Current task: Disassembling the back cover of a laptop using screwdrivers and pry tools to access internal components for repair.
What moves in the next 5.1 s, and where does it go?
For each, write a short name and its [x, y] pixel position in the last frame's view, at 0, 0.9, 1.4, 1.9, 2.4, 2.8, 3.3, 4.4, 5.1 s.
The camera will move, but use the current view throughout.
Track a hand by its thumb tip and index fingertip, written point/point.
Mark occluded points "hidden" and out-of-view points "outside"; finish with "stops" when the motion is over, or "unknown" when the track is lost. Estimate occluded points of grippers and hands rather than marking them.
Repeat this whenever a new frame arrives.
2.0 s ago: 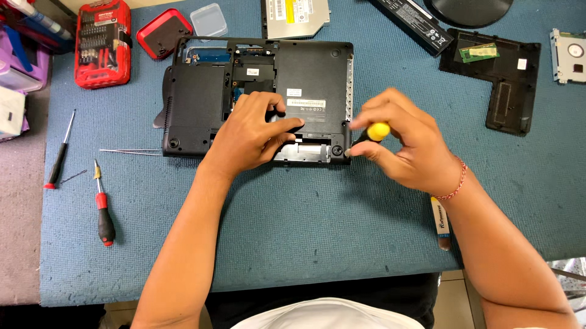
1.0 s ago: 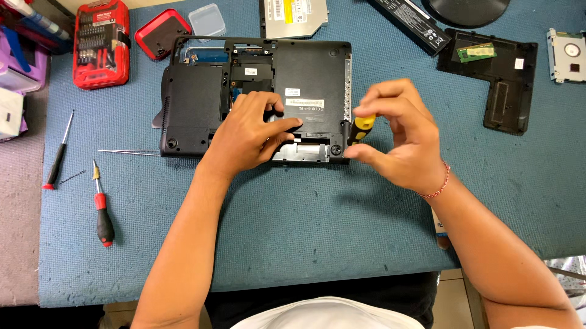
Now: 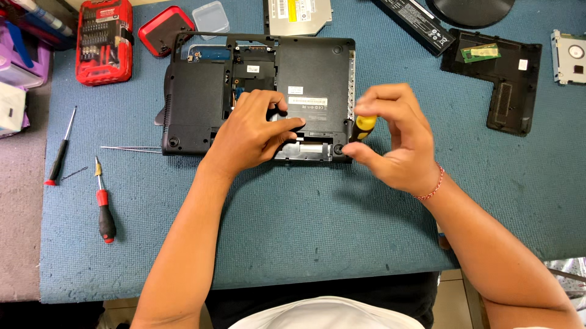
yellow and black screwdriver: [361, 130] [360, 122] [369, 114] [429, 83] [427, 98] stops
flat metal pry tool: [442, 238] [442, 238] [442, 238] [442, 238] [442, 238] [407, 235] [369, 187] [365, 181] [360, 175]
right hand: [351, 139]/[361, 105] [367, 123]/[370, 87] [373, 119]/[396, 74] [416, 89]/[443, 80] [414, 186]/[447, 178] [409, 189]/[407, 184] [371, 159]/[366, 152] [359, 150]/[358, 161] [358, 150]/[359, 162]

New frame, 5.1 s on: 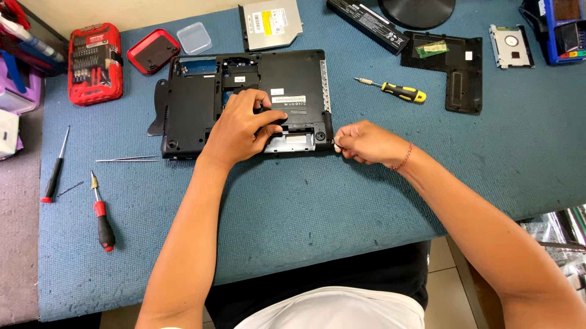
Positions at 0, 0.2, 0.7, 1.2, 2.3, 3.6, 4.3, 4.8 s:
yellow and black screwdriver: [394, 90] [394, 90] [390, 88] [398, 64] [346, 101] [343, 120] [335, 109] [334, 108]
flat metal pry tool: [338, 146] [354, 137] [372, 117] stops
left hand: [281, 124]/[280, 117] [281, 124]/[281, 115] [282, 125]/[272, 99] [283, 124]/[267, 98] stops
right hand: [338, 141]/[341, 151] [356, 134]/[358, 143] [389, 100]/[401, 87] [394, 77]/[413, 52] [344, 109]/[351, 82] [338, 133]/[341, 116] [337, 115]/[326, 105] [327, 119]/[338, 92]

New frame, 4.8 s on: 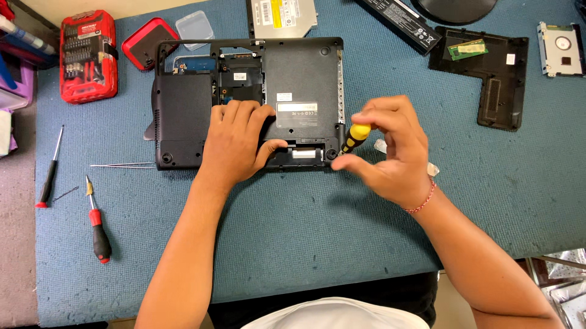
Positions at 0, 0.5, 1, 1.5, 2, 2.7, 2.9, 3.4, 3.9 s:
yellow and black screwdriver: [353, 139] [380, 110] [404, 90] [419, 80] [419, 80] [349, 119] [339, 127] stops
black laptop back cover: [250, 104] [237, 96] [232, 96] [265, 203] [282, 213] [268, 178] stops
small black screw: hidden hidden [345, 131] [362, 111] [361, 110] [292, 136] [283, 140] [280, 153] hidden
left hand: [287, 140]/[273, 111] [272, 133]/[251, 107] [268, 133]/[251, 112] [317, 230]/[299, 212] [325, 260]/[312, 238] [298, 194]/[278, 160] [282, 162]/[271, 143] [273, 158]/[269, 156] [263, 158]/[266, 150]
right hand: [343, 145]/[359, 115] [399, 106]/[412, 73] [434, 76]/[435, 54] [454, 65]/[450, 57] [453, 65]/[450, 58] [373, 120]/[386, 88] [360, 134]/[375, 95] [361, 141]/[369, 101] [363, 139]/[374, 104]

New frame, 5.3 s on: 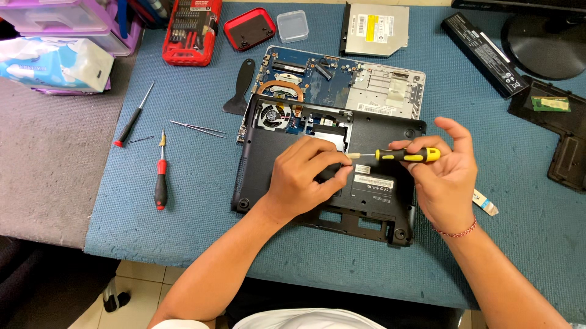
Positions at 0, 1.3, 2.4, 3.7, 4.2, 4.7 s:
yellow and black screwdriver: [396, 155] [439, 126] [481, 125] stops
black laptop back cover: [328, 169] [328, 169] [336, 153] outside outside outside
laptop body with motherboard: [336, 103] [336, 103] [336, 103] [336, 103] [318, 103] [305, 102]
left hand: [347, 162]/[346, 162] [338, 151]/[335, 132] [257, 112]/[246, 97] unknown
right hand: [409, 164]/[436, 127] [476, 124]/[486, 124] [417, 157]/[417, 141] outside outside outside

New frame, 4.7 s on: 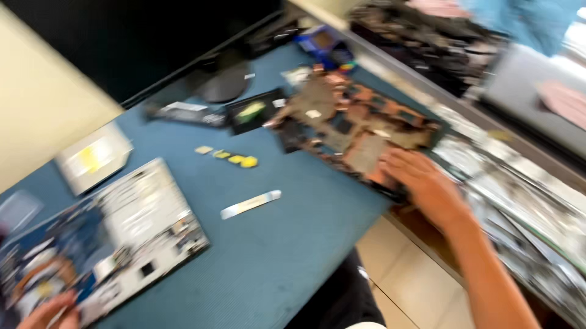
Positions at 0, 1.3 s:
black laptop back cover: [355, 131] [254, 149]
laptop body with motherboard: [101, 247] [113, 262]
left hand: [80, 312]/[76, 302] outside
right hand: [420, 181]/[382, 166] [190, 189]/[191, 167]

